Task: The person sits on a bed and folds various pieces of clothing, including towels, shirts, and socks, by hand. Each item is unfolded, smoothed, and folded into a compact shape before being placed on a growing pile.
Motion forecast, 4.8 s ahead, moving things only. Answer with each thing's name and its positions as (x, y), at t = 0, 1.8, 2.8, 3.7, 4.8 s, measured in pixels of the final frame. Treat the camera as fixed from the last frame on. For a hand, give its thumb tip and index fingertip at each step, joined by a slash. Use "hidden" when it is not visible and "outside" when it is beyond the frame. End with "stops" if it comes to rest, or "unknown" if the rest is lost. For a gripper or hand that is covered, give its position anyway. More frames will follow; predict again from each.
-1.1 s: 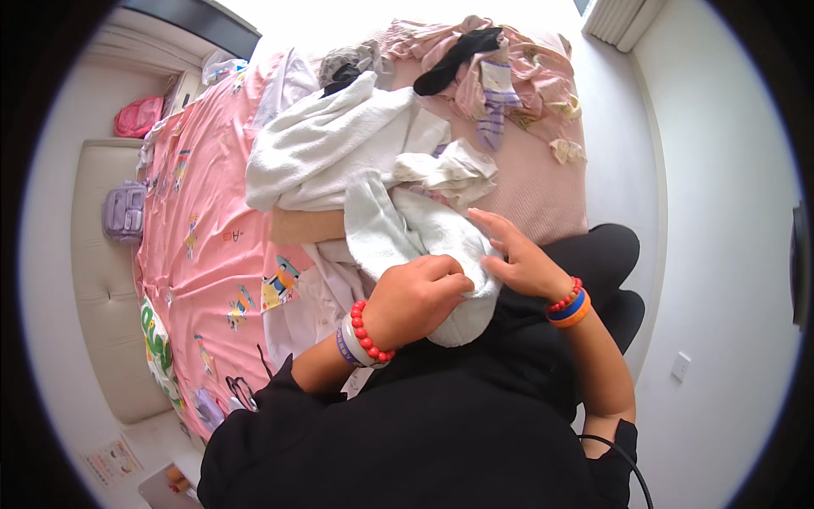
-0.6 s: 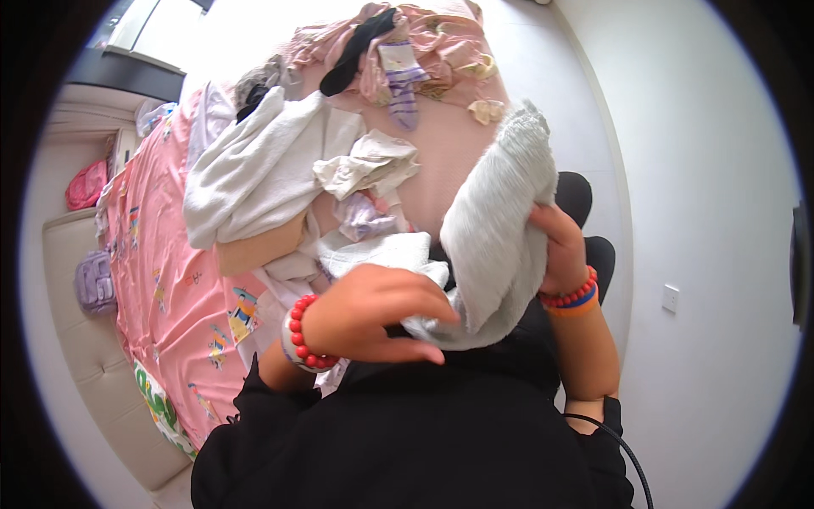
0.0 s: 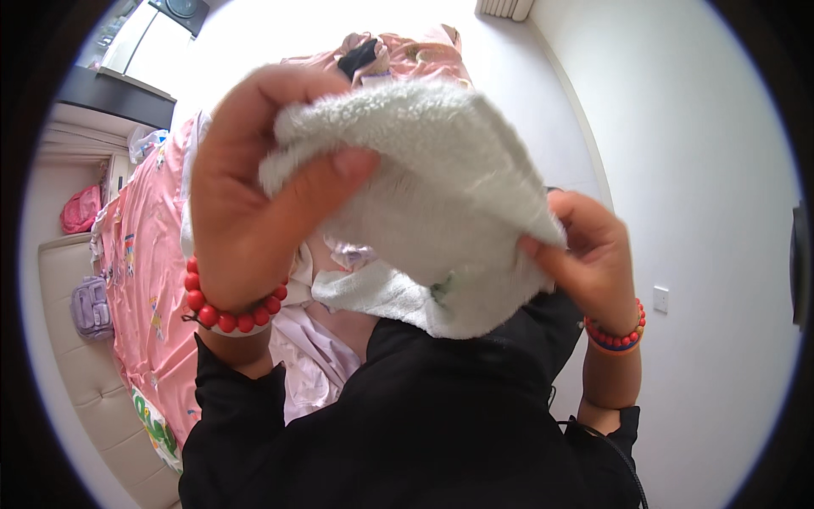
pale green striped towel: (426, 197) outside (421, 83) (412, 33) (430, 202)
right hand: (533, 231)/(532, 198) (507, 44)/(511, 26) (520, 37)/(518, 36) (518, 36)/(519, 33) (517, 282)/(517, 268)

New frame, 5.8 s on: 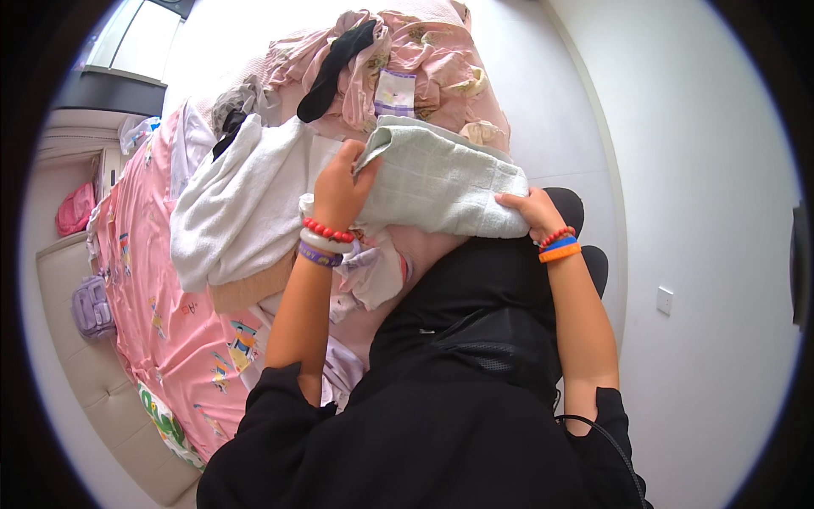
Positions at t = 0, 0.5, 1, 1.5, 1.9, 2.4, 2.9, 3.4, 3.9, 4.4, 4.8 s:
pale green striped towel: (439, 181) (378, 248) (411, 229) (314, 333) (257, 408) (256, 388) (273, 391) (244, 411) (289, 415) stops
large white towel: (242, 201) (242, 201) (242, 201) (242, 201) (242, 201) (242, 201) (242, 201) (242, 201) (245, 208) (87, 253) (158, 321)
small pale pink folded garment: (299, 384) (299, 384) (299, 384) (299, 384) (299, 384) (299, 384) (299, 384) (256, 388) (264, 377) (271, 367) (271, 367)
left hand: (375, 160)/(363, 155) (318, 234)/(310, 233) (472, 241)/(441, 213) (363, 297)/(332, 246) (274, 379)/(234, 370) (288, 373)/(266, 367) (309, 357)/(276, 360) (278, 410)/(249, 404) (207, 248)/(179, 242) (57, 355)/(54, 372) (127, 340)/(123, 343)
right hand: (496, 197)/(500, 195) (445, 223)/(453, 215) (478, 191)/(456, 210) (489, 190)/(471, 198) (473, 193)/(458, 204) (466, 204)/(454, 211) (472, 202)/(459, 206) (474, 203)/(460, 204) (470, 211)/(460, 212) stops

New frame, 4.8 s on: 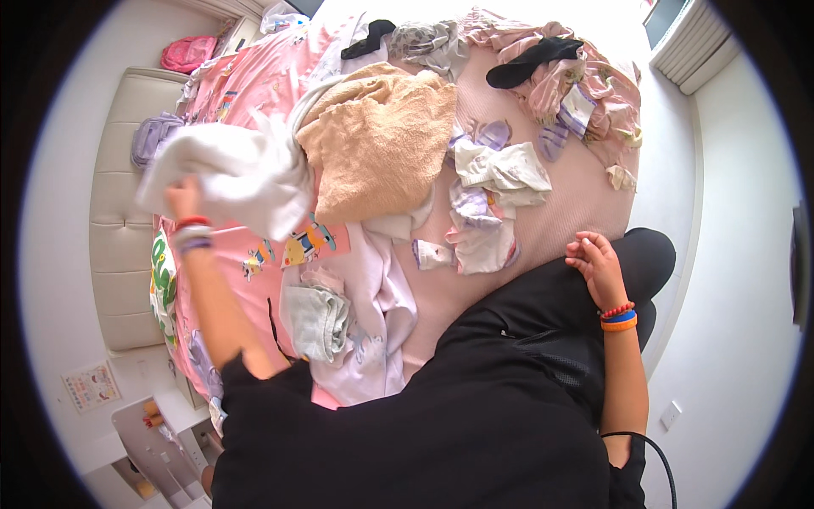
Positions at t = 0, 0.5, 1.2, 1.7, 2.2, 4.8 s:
large white towel: (235, 172) (305, 210) stops
peach fluffy towel: (379, 140) (326, 96) (413, 81) (571, 232) (544, 215) (539, 7)
left hand: (181, 177)/(174, 180) (266, 114)/(261, 105) unknown
right hand: (582, 238)/(573, 235) (580, 240)/(571, 236) (539, 236)/(568, 176) (664, 207)/(638, 181) (554, 250)/(631, 169) unknown

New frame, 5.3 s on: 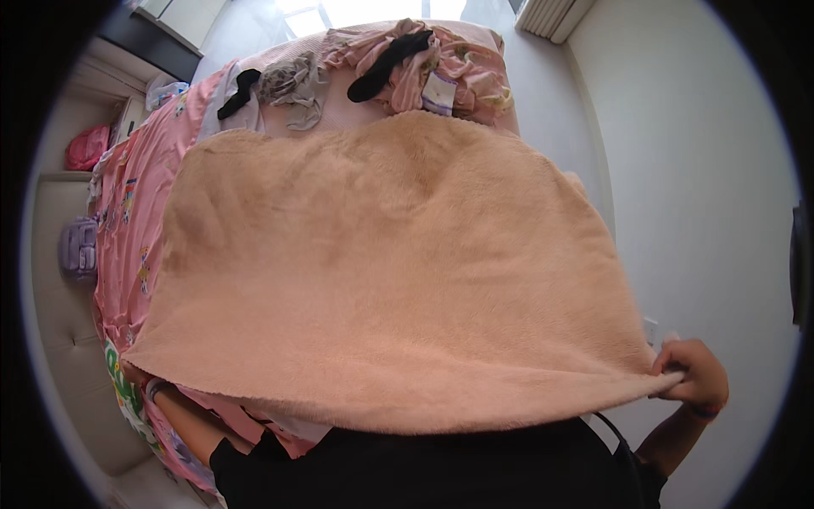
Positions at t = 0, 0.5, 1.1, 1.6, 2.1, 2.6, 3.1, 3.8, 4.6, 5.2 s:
peach fluffy towel: (394, 274) (389, 214) (419, 212) (427, 209) (422, 219) (377, 225) (347, 216) (341, 234) (388, 230) (350, 213)
left hand: (121, 346)/(120, 340) (134, 215)/(130, 211) (474, 289)/(486, 275) (478, 274)/(489, 266) (457, 304)/(465, 299) (365, 245)/(367, 249) (192, 261)/(199, 270) (228, 306)/(229, 305) (219, 242)/(224, 232) (124, 197)/(127, 200)
right hand: (653, 390)/(662, 374) (604, 175)/(611, 171) (577, 266)/(557, 280) (564, 264)/(550, 273) (600, 271)/(604, 278) (574, 270)/(580, 281) (621, 259)/(618, 259) (701, 266)/(699, 260) (578, 201)/(560, 178) (589, 183)/(592, 189)

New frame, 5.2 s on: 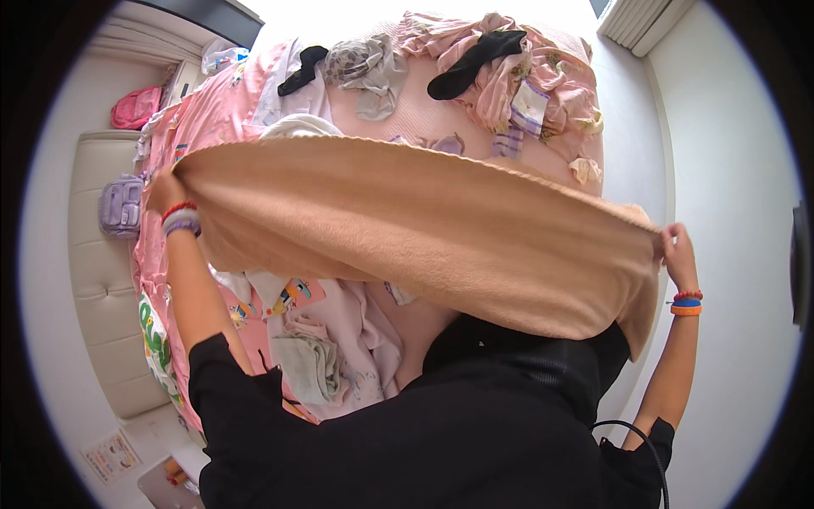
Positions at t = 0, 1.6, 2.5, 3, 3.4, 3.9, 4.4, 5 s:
peach fluffy towel: (420, 229) (566, 245) (510, 270) (503, 270) (507, 268) (519, 262) (499, 260) (523, 264)
left hand: (175, 170)/(178, 173) (113, 206)/(124, 185) (379, 297)/(405, 285) (453, 314)/(461, 298) (528, 256)/(504, 238) (554, 192)/(535, 158) (497, 285)/(488, 280) (564, 248)/(569, 198)
right hand: (661, 232)/(663, 238) (789, 320)/(790, 297) (740, 343)/(745, 313) (609, 358)/(617, 338) (538, 359)/(540, 347) (528, 363)/(534, 354) (607, 347)/(623, 318) (647, 346)/(657, 331)

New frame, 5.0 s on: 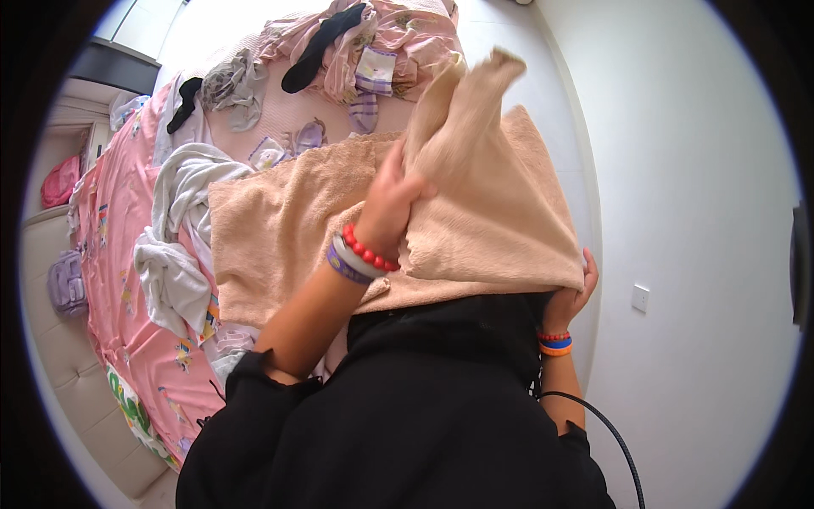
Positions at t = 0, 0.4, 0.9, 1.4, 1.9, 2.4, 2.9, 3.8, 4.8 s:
peach fluffy towel: (401, 219) (388, 225) (365, 233) (358, 229) (312, 241) (330, 236) (340, 232) (338, 234) (394, 225)
left hand: (428, 186)/(425, 138) (424, 215)/(390, 199) (382, 242)/(348, 207) (252, 243)/(252, 226) (110, 316)/(109, 304) (255, 268)/(242, 251) (213, 292)/(201, 290) (210, 286)/(193, 285) (284, 255)/(259, 251)
right hand: (577, 265)/(585, 248) (542, 267)/(551, 242) (550, 273)/(538, 236) (537, 262)/(524, 233) (581, 242)/(570, 207) (551, 259)/(529, 237) (395, 295)/(386, 286) (394, 305)/(385, 293) (527, 228)/(537, 211)

